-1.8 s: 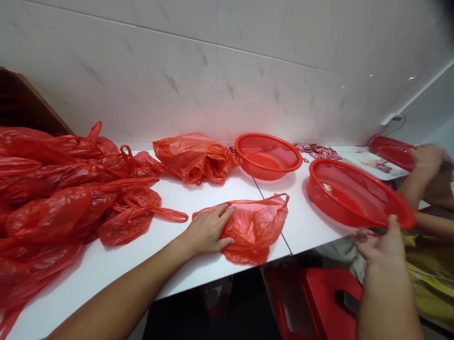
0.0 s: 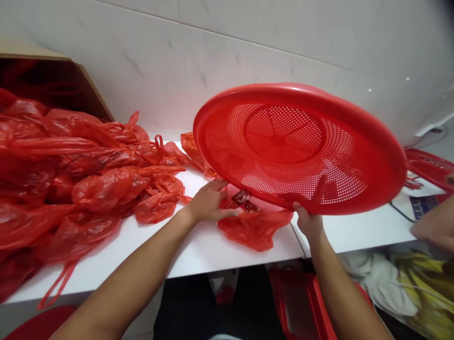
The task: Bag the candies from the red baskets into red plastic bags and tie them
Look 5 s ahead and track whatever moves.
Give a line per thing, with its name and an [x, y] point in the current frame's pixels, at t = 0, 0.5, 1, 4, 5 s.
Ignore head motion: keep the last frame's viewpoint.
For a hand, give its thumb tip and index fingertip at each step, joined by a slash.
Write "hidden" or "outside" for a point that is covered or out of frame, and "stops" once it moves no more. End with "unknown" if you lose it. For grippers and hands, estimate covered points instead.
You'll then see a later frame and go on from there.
large red plastic basket: [297, 148] [408, 163] [379, 208] [384, 201] [384, 201]
red plastic bag: [254, 223] [252, 214] [249, 212] [265, 198] [255, 210]
left hand: [239, 215]/[229, 205] [237, 199]/[233, 191] [215, 183]/[211, 180] [258, 172]/[251, 155] [259, 176]/[257, 174]
right hand: [293, 204]/[293, 197] [373, 214]/[371, 213] [360, 221]/[353, 222] unknown

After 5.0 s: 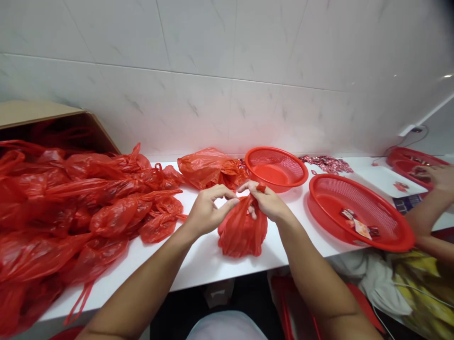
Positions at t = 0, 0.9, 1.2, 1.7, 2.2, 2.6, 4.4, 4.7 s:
red plastic bag: [243, 228] [235, 240] [235, 236] [212, 235] [56, 160] stops
red plastic bag: hidden hidden hidden hidden hidden hidden [222, 215] [237, 227]
left hand: [240, 202]/[239, 200] [221, 213]/[217, 221] [216, 230]/[214, 239] [210, 246]/[208, 221] unknown
right hand: [246, 184]/[241, 198] [261, 229]/[255, 224] [260, 243]/[258, 241] [225, 249]/[217, 223] [247, 240]/[243, 227] [249, 238]/[245, 230] unknown

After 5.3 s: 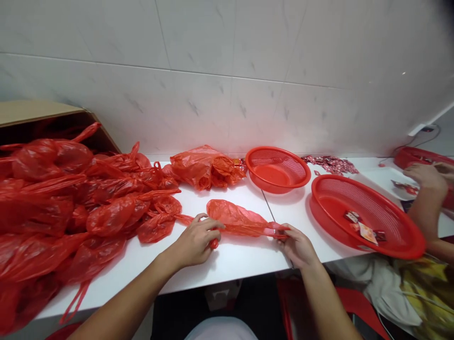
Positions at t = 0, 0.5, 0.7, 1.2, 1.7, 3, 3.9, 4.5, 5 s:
large red plastic basket: [364, 215] [364, 215] [364, 215] [364, 215] [364, 215] [365, 173] [335, 155] [354, 209] [363, 211]
red plastic bag: [240, 220] [248, 223] [249, 231] [240, 238] [239, 241] [246, 228] [237, 221] [238, 220] [239, 207]
left hand: [209, 240]/[217, 244] [228, 229]/[224, 217] [229, 239]/[225, 231] [229, 249]/[222, 249] [214, 230]/[225, 219] [223, 223]/[222, 215] [214, 208]/[216, 210] [213, 206]/[219, 209] [192, 187]/[199, 185]
right hand: [283, 229]/[281, 230] [282, 231]/[274, 226] [285, 220]/[281, 218] [255, 236]/[249, 234] [255, 263]/[251, 219] [339, 229]/[338, 223] [318, 219]/[322, 217] [333, 215]/[320, 217] [297, 203]/[292, 213]

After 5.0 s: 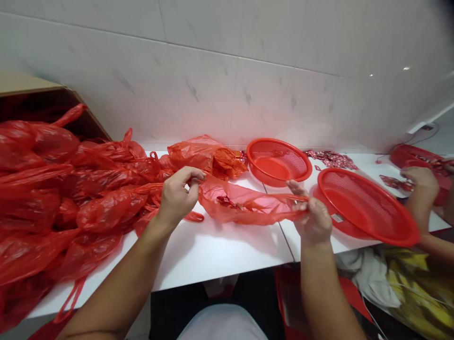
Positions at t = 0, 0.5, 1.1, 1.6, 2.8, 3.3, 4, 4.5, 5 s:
red plastic bag: [247, 204] [252, 229] [252, 241] [232, 253] hidden [73, 177] stops
red plastic bag: hidden hidden hidden hidden hidden hidden [215, 171] [240, 201] [233, 238]
left hand: [195, 181]/[203, 179] [255, 214]/[267, 207] [243, 234]/[254, 213] [231, 217]/[227, 226] unknown
right hand: [309, 201]/[302, 210] [241, 210]/[234, 217] [251, 236]/[248, 235] [254, 231]/[245, 223] [255, 226]/[255, 229] [255, 226]/[254, 231] [255, 225]/[254, 230] [252, 229]/[264, 205] [254, 239]/[242, 212]

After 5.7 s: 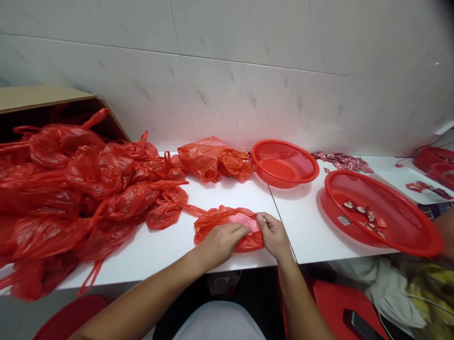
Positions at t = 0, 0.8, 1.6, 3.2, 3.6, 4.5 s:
large red plastic basket: [378, 212] [378, 212] [392, 196] [375, 217] stops
red plastic bag: [231, 229] [246, 233] [255, 236] [235, 219] [233, 222] [229, 216]
left hand: [232, 231]/[244, 228] [230, 234]/[228, 222] [228, 235]/[238, 221] [211, 200]/[217, 192] [205, 211]/[223, 207] [199, 171]/[196, 175]
right hand: [258, 216]/[251, 220] [255, 244]/[253, 229] [367, 242]/[363, 234] [310, 213]/[308, 210] [255, 218]/[252, 218] [292, 192]/[295, 200]

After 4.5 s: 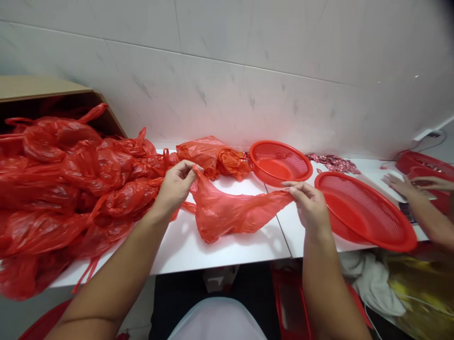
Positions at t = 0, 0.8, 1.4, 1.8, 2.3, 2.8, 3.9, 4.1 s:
red plastic bag: [231, 212] [232, 208] [237, 225] [240, 226] [223, 236] [230, 225] [80, 159] [42, 142]
left hand: [202, 168]/[199, 172] [203, 164]/[204, 163] [232, 192]/[243, 183] [243, 221]/[242, 194] [234, 198]/[241, 204] [201, 212]/[198, 218] unknown
right hand: [289, 189]/[292, 196] [293, 196]/[292, 208] [229, 190]/[227, 207] [244, 187]/[238, 201] [244, 206]/[232, 209] [261, 229]/[260, 234] [250, 229]/[250, 217] [250, 227]/[250, 217]

